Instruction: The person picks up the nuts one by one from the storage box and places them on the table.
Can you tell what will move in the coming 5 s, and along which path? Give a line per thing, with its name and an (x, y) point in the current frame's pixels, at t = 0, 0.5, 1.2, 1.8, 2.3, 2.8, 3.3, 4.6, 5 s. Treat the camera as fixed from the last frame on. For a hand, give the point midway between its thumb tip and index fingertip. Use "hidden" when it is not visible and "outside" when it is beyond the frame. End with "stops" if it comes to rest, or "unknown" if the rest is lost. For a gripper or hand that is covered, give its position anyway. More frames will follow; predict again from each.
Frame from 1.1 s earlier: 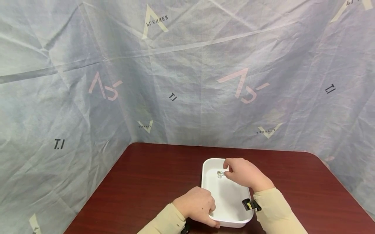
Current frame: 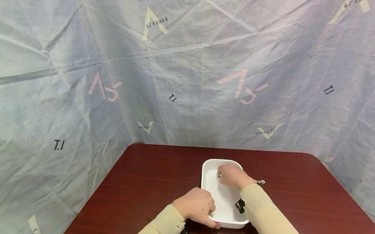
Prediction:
silver hex nut: (220, 176) (220, 176) (221, 178) (221, 179) (220, 180) (220, 177) (222, 175) (247, 171) (256, 173)
right hand: (221, 177) (222, 179) (223, 180) (224, 182) (224, 182) (223, 179) (224, 177) (245, 173) (256, 176)

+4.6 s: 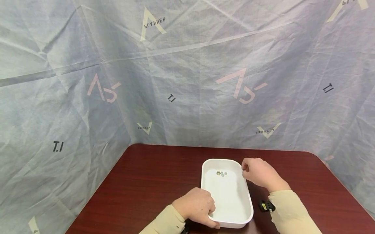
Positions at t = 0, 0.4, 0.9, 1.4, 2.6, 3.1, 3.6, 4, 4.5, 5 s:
silver hex nut: (246, 171) (255, 173) (263, 175) (266, 178) (266, 181) stops
right hand: (245, 172) (256, 175) (264, 177) (267, 179) (268, 181) (267, 178) (260, 174) (249, 175) (236, 172) (226, 171)

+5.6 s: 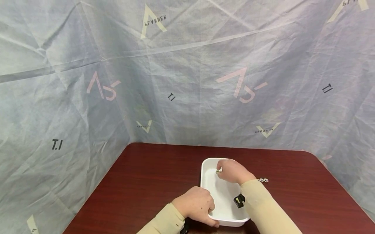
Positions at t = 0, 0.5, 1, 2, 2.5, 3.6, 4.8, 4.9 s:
brass-colored hex nut: (217, 172) (217, 172) (217, 172) (219, 177) (219, 178) (227, 168) (255, 173) (256, 174)
right hand: (219, 173) (221, 175) (223, 176) (222, 180) (223, 180) (228, 171) (255, 176) (255, 177)

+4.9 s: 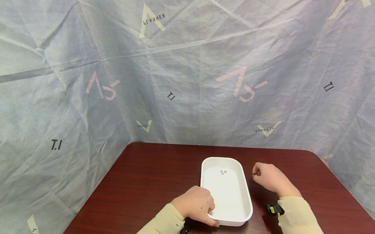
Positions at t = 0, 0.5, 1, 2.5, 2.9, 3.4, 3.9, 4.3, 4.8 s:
brass-colored hex nut: (256, 174) (256, 179) (256, 182) hidden hidden hidden hidden hidden hidden
right hand: (256, 176) (258, 181) (259, 184) (252, 177) (247, 175) (238, 171) (226, 171) (223, 171) (225, 174)

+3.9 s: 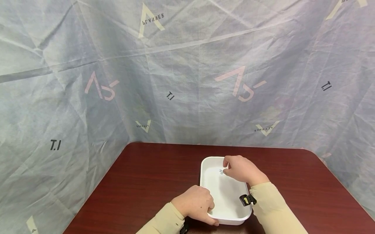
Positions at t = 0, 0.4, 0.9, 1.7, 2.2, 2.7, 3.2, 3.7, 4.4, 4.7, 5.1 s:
small silver nut: (222, 173) (222, 173) (222, 173) (222, 173) (221, 174) (221, 175) (221, 176) (221, 177) (223, 170) (228, 167) (240, 167)
right hand: (226, 170) (223, 171) (225, 174) (225, 175) (226, 176) (225, 177) (225, 180) (225, 180) (225, 172) (229, 170) (241, 170)

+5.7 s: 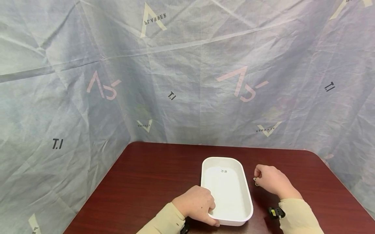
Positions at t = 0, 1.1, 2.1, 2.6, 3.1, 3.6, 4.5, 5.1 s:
small silver nut: (258, 175) (261, 184) hidden hidden hidden hidden hidden (261, 185)
right hand: (259, 179) (263, 184) (259, 180) (251, 177) (241, 173) (230, 170) (224, 173) (225, 175)

